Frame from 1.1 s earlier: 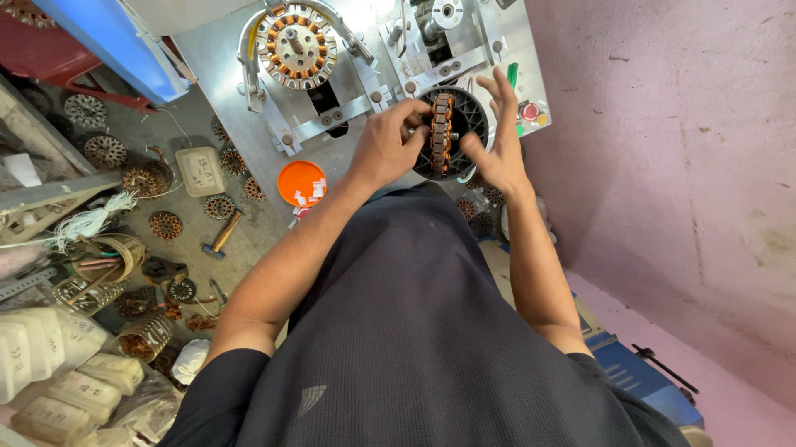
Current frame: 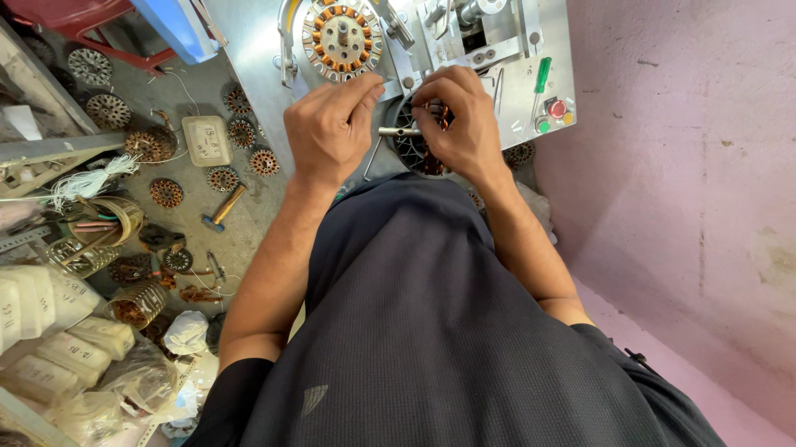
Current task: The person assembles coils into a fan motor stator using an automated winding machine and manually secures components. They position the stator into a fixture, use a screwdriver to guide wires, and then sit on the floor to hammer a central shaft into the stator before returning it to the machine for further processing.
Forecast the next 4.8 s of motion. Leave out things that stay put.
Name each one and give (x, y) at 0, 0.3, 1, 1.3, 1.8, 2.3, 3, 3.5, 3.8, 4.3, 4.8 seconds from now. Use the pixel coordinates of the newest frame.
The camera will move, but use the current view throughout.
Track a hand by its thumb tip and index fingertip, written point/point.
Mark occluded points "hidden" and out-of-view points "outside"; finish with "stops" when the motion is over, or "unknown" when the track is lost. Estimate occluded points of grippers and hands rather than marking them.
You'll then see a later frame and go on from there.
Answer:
copper-wound stator: (435, 132) (432, 130) (429, 132) (429, 132) (429, 132) (432, 127) (433, 120) (433, 113) (432, 109) (440, 125) (445, 129)
thin copper wire strand: (398, 89) (408, 91) (376, 107) (365, 119) (360, 135) (330, 150) hidden hidden hidden (456, 119) (469, 118)
left hand: (380, 85)/(377, 79) (374, 94)/(370, 89) (313, 96)/(308, 93) (291, 104)/(290, 104) (280, 132)/(280, 137) (224, 153)/(229, 150) (170, 144)/(167, 141) (209, 110)/(209, 101) (389, 101)/(397, 100) (414, 106)/(417, 108) (375, 71)/(385, 79)
right hand: (420, 109)/(423, 98) (451, 102)/(450, 95) (447, 117)/(447, 110) (443, 135)/(443, 130) (442, 139)/(450, 126) (416, 169)/(448, 114) (411, 153)/(422, 107) (391, 177)/(389, 171) (418, 168)/(422, 162) (471, 115)/(483, 110) (491, 111)/(501, 109)

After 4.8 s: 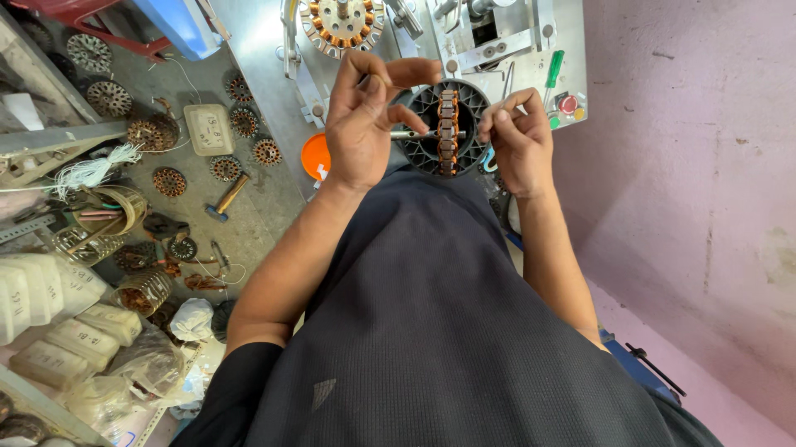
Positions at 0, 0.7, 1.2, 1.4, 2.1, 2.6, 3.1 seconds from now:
copper-wound stator: (448, 130) (463, 142) (467, 127) (470, 119) (464, 122) (463, 125) (458, 129)
thin copper wire strand: (473, 119) (520, 107) (518, 114) (520, 107) (502, 121) (485, 113) (480, 128)
left hand: (377, 76)/(387, 83) (481, 106)/(490, 94) (478, 127)/(470, 118) (477, 120)/(472, 118) (473, 120)/(471, 121) (472, 126)/(467, 127) (469, 128)/(468, 125)
right hand: (496, 113)/(506, 110) (542, 114)/(549, 99) (549, 101)/(561, 94) (553, 96)/(566, 90) (525, 114)/(530, 93) (497, 115)/(500, 110) (490, 139)/(492, 133)

